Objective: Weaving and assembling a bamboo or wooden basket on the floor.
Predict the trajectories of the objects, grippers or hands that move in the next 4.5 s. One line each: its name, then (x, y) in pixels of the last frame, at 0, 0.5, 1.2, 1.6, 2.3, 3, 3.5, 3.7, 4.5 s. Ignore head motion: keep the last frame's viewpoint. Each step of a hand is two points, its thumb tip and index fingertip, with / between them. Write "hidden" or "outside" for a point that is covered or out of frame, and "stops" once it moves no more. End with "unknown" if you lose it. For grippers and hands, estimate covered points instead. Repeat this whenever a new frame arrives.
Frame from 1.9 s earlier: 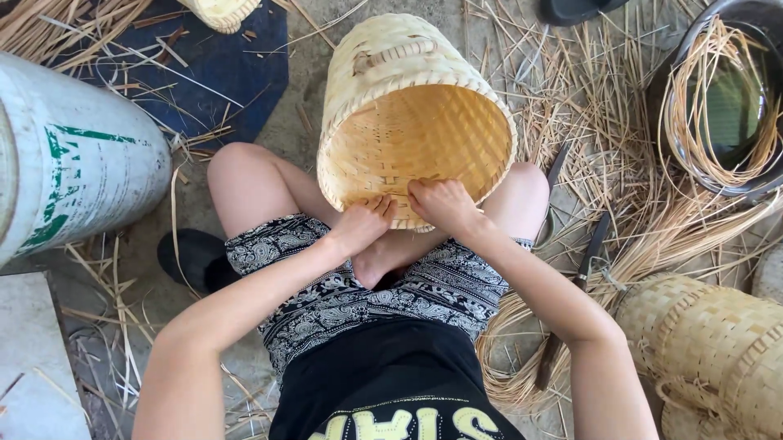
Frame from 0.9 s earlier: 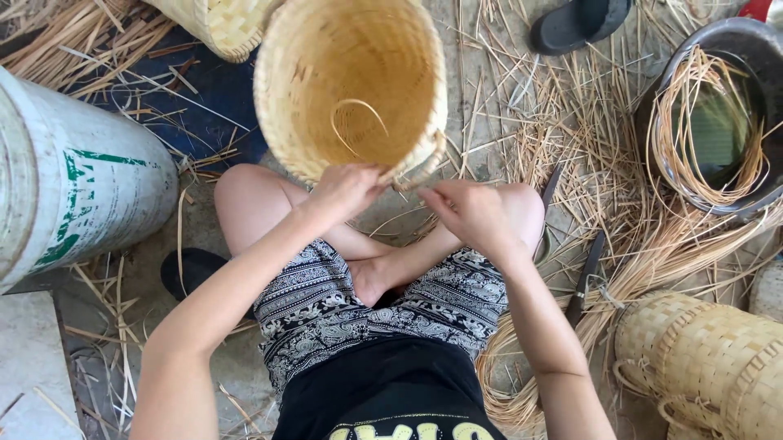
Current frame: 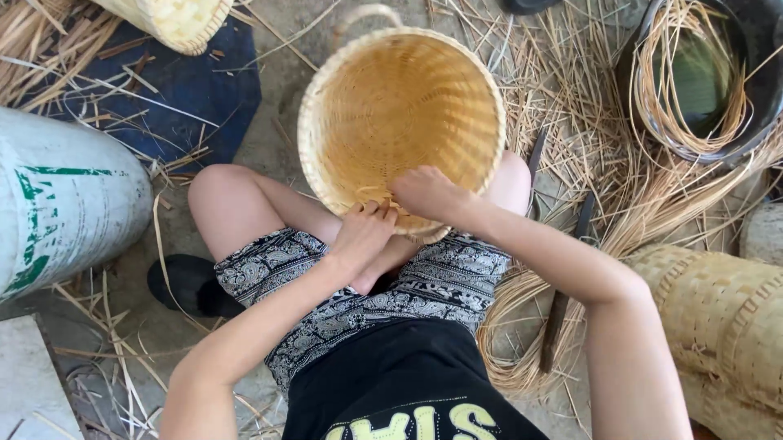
woven bamboo basket with handles: (401, 128) (390, 138) (394, 157) (394, 162) (391, 163) (335, 90) (381, 127) (381, 129) (359, 123)
thin bamboo binding strip: (394, 202) (372, 198) (397, 203) (492, 239) (409, 288) (411, 236) (376, 166) (371, 197) (385, 181)
left hand: (382, 227)/(386, 213) (380, 232)/(393, 208) (376, 187)/(387, 179) (367, 178)/(375, 181) (364, 184)/(378, 176) (375, 202)/(366, 199) (370, 220)/(371, 198) stops
right hand: (401, 198)/(406, 194) (364, 193)/(372, 189) (406, 211)/(411, 210) (570, 273)/(557, 281) (425, 231)/(413, 217) (442, 189)/(439, 175) (371, 174)/(373, 169) (370, 184)/(372, 179) (382, 213)/(383, 207)

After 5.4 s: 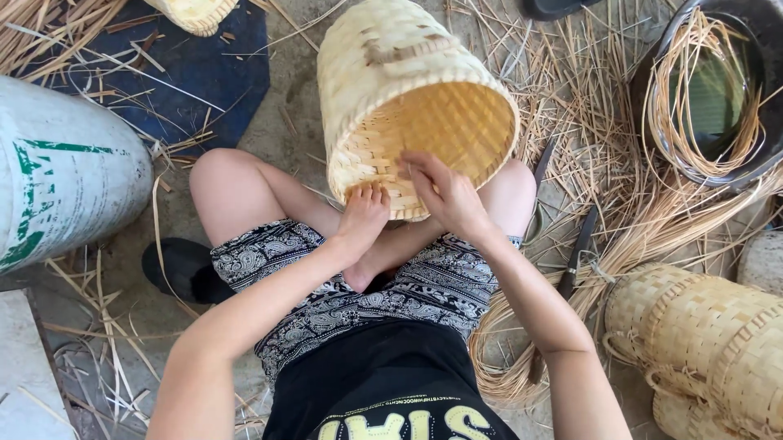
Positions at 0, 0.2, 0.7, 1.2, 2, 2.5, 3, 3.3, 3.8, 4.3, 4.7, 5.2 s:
woven bamboo basket with handles: (414, 110) (417, 113) (406, 114) (404, 120) (395, 123) (408, 111) (411, 136) (404, 144) (395, 130) (405, 134) (389, 140) (389, 138)
thin bamboo binding strip: (404, 159) (410, 159) (415, 149) (414, 152) (396, 178) (391, 184) (397, 210) (401, 225) (407, 250) (419, 257) (430, 262) (421, 266)
left hand: (375, 209)/(379, 185) (372, 210)/(378, 187) (372, 213)/(380, 190) (370, 214)/(381, 192) (387, 221)/(386, 199) (365, 208)/(370, 196) (356, 211)/(356, 208) (354, 219)/(359, 211) (383, 225)/(390, 197) (401, 226)/(410, 197) (407, 230)/(409, 198) (402, 235)/(411, 190)
right hand: (414, 174)/(411, 155) (412, 151)/(407, 137) (398, 133)/(398, 139) (397, 142)/(397, 148) (392, 160)/(397, 156) (401, 199)/(397, 192) (396, 211)/(394, 201) (395, 233)/(391, 220) (417, 187)/(421, 179) (400, 188)/(412, 188) (400, 192)/(412, 189) (426, 276)/(433, 280)

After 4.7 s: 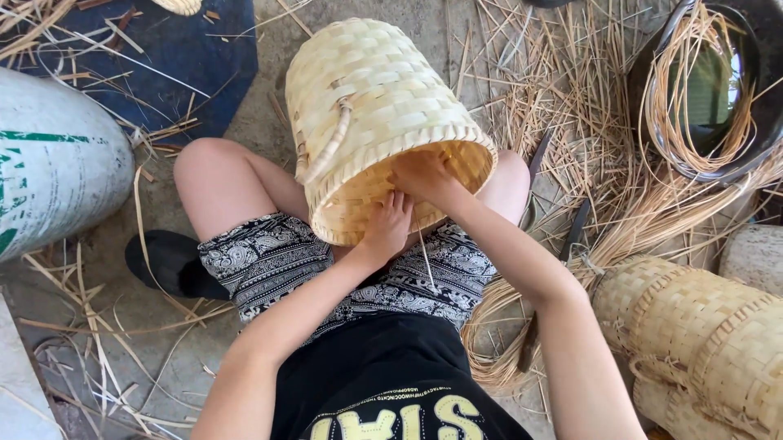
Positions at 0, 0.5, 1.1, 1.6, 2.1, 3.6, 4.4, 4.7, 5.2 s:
woven bamboo basket with handles: (385, 131) (385, 128) (369, 140) (373, 140) (380, 135) (316, 71) (302, 44) (331, 32) (380, 66)
metal scissors: (536, 171) (536, 171) (536, 171) (517, 188) (491, 271) (530, 178) (537, 191) stops
thin bamboo binding strip: (426, 257) (419, 263) (463, 278) (474, 281) (427, 209) (189, 22) outside (577, 122) (651, 89)
left hand: (403, 224)/(405, 191) (398, 228)/(408, 183) (433, 222)/(414, 181) (450, 225)/(425, 215) (427, 214)/(415, 205) (216, 68)/(221, 58) (320, 53)/outside (322, 140)/(305, 96) (386, 146)/(379, 144)
right hand: (396, 185)/(408, 182) (424, 273)/(431, 277) (523, 201)/(524, 210) (503, 209)/(522, 208) (490, 289)/(482, 295) (527, 185)/(530, 178) (375, 174)/(371, 164) (518, 167)/(502, 151) (550, 143)/(540, 129)

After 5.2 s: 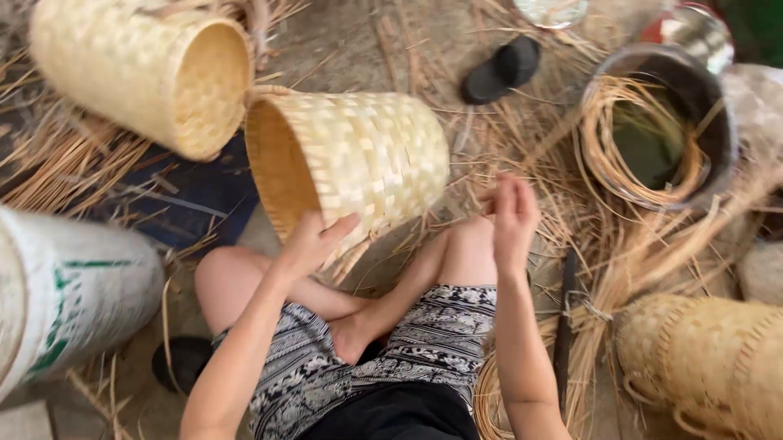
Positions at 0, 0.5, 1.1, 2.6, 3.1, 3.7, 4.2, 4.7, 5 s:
woven bamboo basket with handles: (346, 165) outside outside hidden hidden hidden hidden hidden hidden
woven bamboo basket with handles: (144, 73) (144, 73) (144, 73) (144, 73) (133, 73) (344, 251) (400, 195) (333, 209) (375, 191)
thin bamboo binding strip: (551, 141) hidden hidden hidden (472, 100) (477, 90) (466, 82) (451, 112) (517, 134)
left hand: (359, 216)/(357, 219) outside outside (352, 98)/(359, 99) (203, 79)/(220, 72) (339, 171)/(358, 166) (379, 227)/(382, 218) (339, 190)/(348, 200) (336, 194)/(346, 206)
right hand: (492, 193)/(484, 186) outside outside (654, 263)/(647, 247) (450, 170)/(442, 163) (457, 161)/(450, 155) (438, 143)/(430, 139) (427, 171)/(423, 170) (427, 191)/(427, 187)

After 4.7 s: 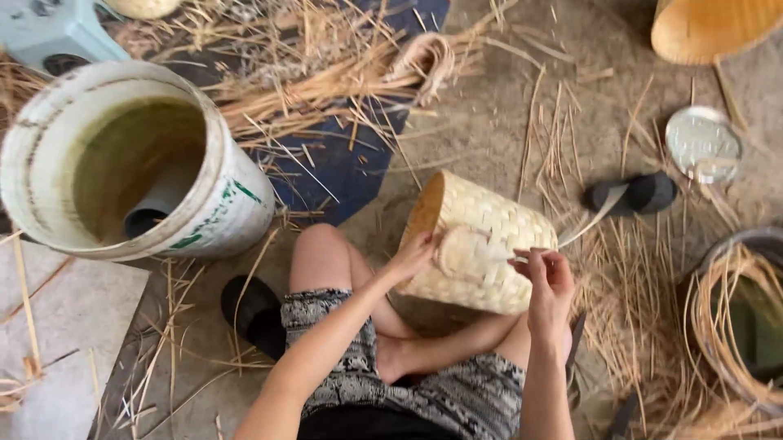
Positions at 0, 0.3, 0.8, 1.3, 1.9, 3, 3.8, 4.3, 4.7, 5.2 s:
woven bamboo basket with handles: (480, 244) (488, 254) (482, 271) (483, 265) (490, 267) (464, 277) (454, 274) (465, 265) (475, 267) (450, 272)
thin bamboo binding strip: (587, 222) (646, 271) (638, 286) (627, 261) (558, 230) (575, 255) (583, 235) (630, 242) (604, 208) (501, 225)
left hand: (442, 238)/(442, 250) (437, 240)/(437, 254) (428, 227)/(433, 242) (428, 223)/(439, 234) (432, 252)/(447, 251) (441, 276)/(451, 280) (445, 279)/(455, 281) (440, 284)/(449, 278) (445, 285)/(452, 280) (446, 258)/(461, 263)
right hand: (539, 260)/(534, 258) (531, 278)/(532, 274) (525, 282)/(528, 278) (523, 268)/(522, 267) (487, 267)/(489, 265) (483, 262)/(486, 253) (493, 262)/(488, 256) (518, 257)/(516, 255) (509, 249)/(503, 251) (493, 283)/(499, 275)

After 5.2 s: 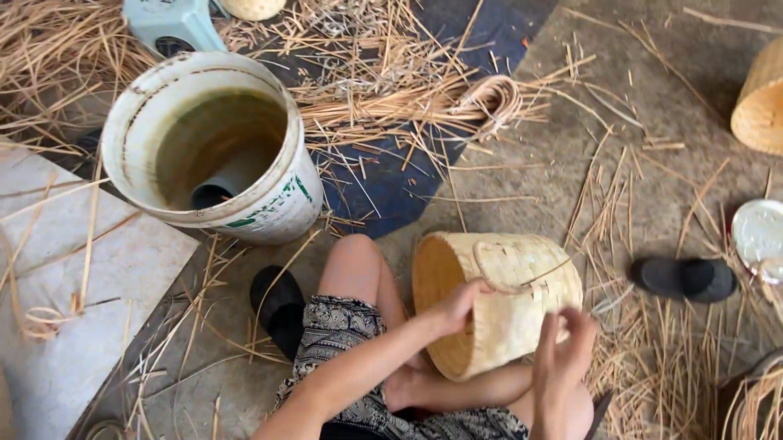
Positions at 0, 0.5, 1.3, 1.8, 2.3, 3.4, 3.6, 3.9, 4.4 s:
woven bamboo basket with handles: (495, 302) (498, 294) (490, 275) (507, 320) (511, 315) (507, 286) (530, 280) (533, 298) (477, 303)
thin bamboo binding strip: (557, 266) (582, 248) (470, 344) (547, 328) (515, 314) (507, 316) hidden hidden hidden
left hand: (492, 288)/(506, 295) (518, 310)/(521, 304) (498, 298)/(506, 302) (480, 306)/(490, 310) (481, 291)/(487, 297) (486, 286)/(495, 291) (511, 310)/(522, 313) (526, 335)/(540, 327) (517, 289)/(522, 298)
right hand: (541, 323)/(549, 316) (507, 317)/(510, 310) (467, 369)/(470, 359) (607, 333)/(576, 315) (507, 325)/(512, 327) (497, 334)/(505, 335) (472, 347)/(475, 336) (487, 334)/(494, 324) (487, 353)/(493, 335)

